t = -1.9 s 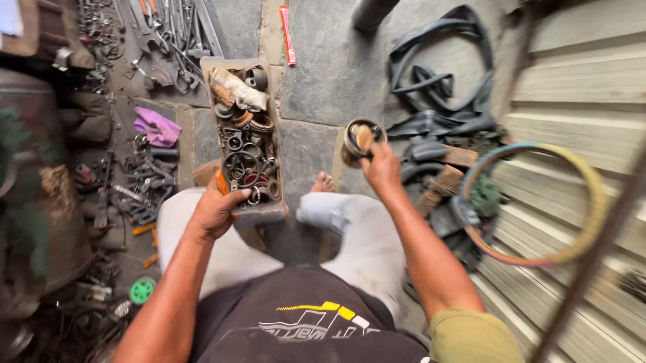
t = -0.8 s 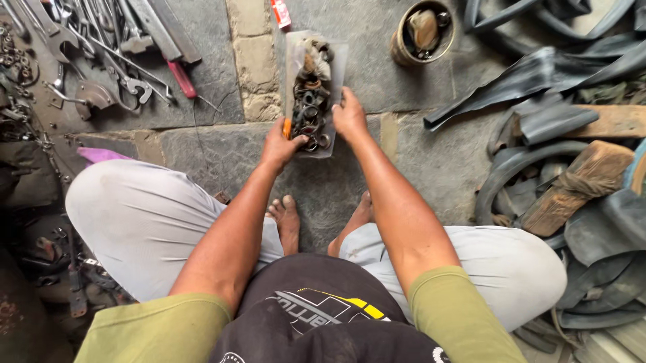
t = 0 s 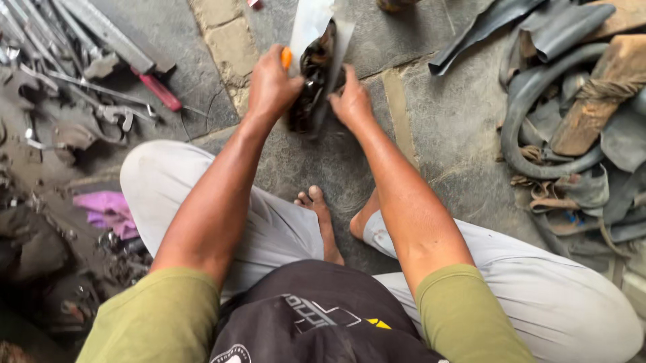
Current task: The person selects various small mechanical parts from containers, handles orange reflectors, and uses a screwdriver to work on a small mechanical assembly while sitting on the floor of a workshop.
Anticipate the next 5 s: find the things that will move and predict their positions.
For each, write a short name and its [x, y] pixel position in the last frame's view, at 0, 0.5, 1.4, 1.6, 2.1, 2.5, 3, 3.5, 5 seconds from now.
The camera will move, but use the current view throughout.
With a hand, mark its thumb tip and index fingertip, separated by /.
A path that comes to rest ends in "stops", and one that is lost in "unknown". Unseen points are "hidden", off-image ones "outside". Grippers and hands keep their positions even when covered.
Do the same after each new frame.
clear plastic parts box: [316, 66] [317, 68] [305, 86] [302, 89] [305, 73] stops
orange reflector: [286, 57] [301, 70] [294, 71] [289, 71] [267, 92] [280, 101] [270, 90] [251, 91] [251, 91]
heap of small metal parts: [314, 81] [323, 100] [316, 127] [316, 115] [331, 99] stops
left hand: [296, 78]/[284, 59] [309, 94]/[297, 68] [305, 89]/[291, 56] [303, 86]/[288, 54] [270, 79]/[281, 61] [267, 72]/[301, 80] [264, 98]/[260, 84] [242, 79]/[240, 62] [209, 343]/[197, 346]
right hand: [330, 95]/[343, 65] [339, 92]/[345, 65] [308, 114]/[307, 85] [323, 112]/[318, 95] [312, 129]/[307, 125] [341, 111]/[338, 106] [361, 96]/[363, 85] [348, 76]/[345, 71] unknown

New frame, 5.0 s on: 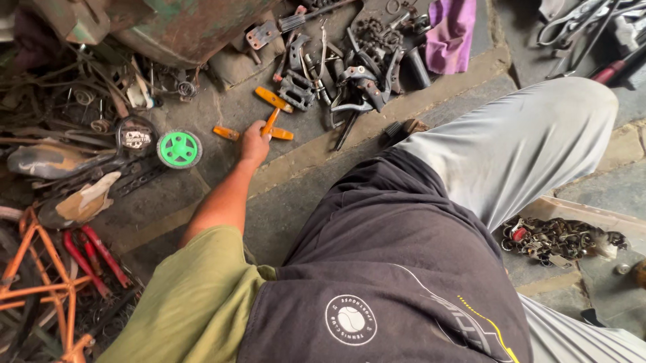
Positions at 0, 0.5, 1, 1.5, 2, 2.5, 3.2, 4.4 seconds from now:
orange reflector: [228, 133] [233, 131] [292, 98] [627, 129] outside outside outside outside
orange reflector: [271, 121] [252, 116] [252, 116] [252, 116] hidden hidden hidden hidden
left hand: [272, 135]/[266, 122] [232, 128]/[224, 140] [280, 105]/[283, 101] [597, 101]/[594, 107] outside outside outside outside/[642, 252]

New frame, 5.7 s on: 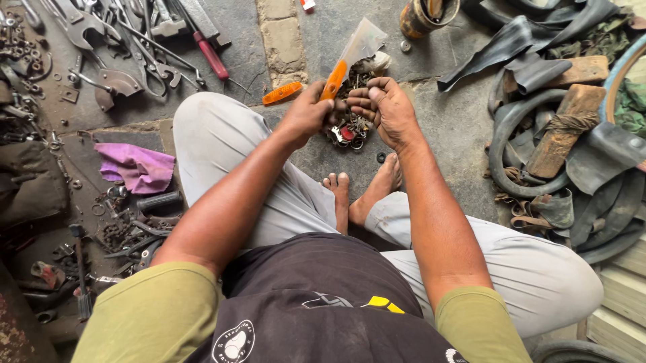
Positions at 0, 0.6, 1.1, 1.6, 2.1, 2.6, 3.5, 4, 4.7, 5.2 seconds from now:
clear plastic parts box: [351, 58] [351, 58] [351, 58] [351, 58] [351, 58] [351, 58] [332, 94] [333, 101] stops
orange reflector: [333, 83] [340, 82] [345, 85] [347, 84] [346, 87] [352, 89] [426, 149] stops
left hand: [334, 101]/[337, 93] [336, 102]/[334, 94] [339, 104]/[334, 92] [340, 105]/[335, 93] [339, 108]/[335, 94] [350, 108]/[346, 97] [311, 95]/[313, 71] [310, 97]/[307, 75] [316, 98]/[309, 84] [315, 100]/[309, 87]
right hand: [373, 90]/[370, 85] [351, 93]/[352, 85] [343, 94]/[345, 89] [345, 94]/[345, 89] [342, 96]/[347, 99] [358, 85]/[363, 82] [351, 108]/[356, 84] [369, 132]/[367, 117] [343, 101]/[348, 95] unknown

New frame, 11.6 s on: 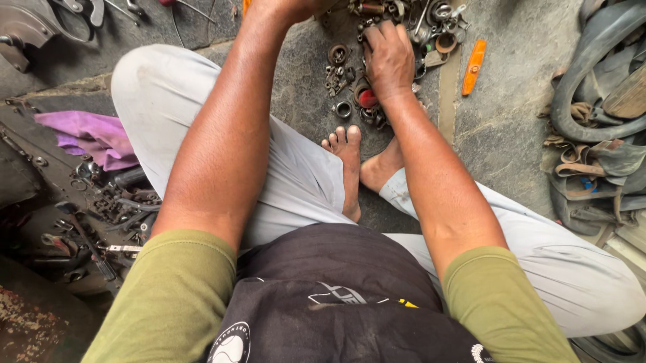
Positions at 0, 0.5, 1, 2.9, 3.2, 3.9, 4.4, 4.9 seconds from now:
right hand: [368, 46]/[368, 35] [378, 49]/[386, 40] [385, 26]/[393, 22] unknown

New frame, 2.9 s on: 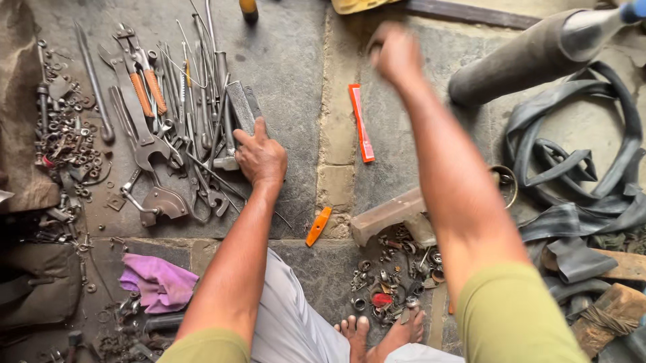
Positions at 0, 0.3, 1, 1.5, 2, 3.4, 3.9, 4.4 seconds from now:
yellow cut-open jerrycan toolbox: [361, 5] [359, 10] [340, 81] [340, 114] [337, 109] [353, 131] stops
left hand: [265, 140]/[258, 118] [267, 143]/[258, 120] [261, 138]/[256, 121] [221, 153]/[222, 145] [211, 133]/[195, 117] unknown
right hand: [378, 50]/[379, 43] [392, 25]/[392, 17] [341, 134]/[339, 132] [337, 165]/[336, 158] [338, 167]/[340, 164] [406, 95]/[411, 77] [413, 104]/[417, 87] [417, 123]/[420, 123]

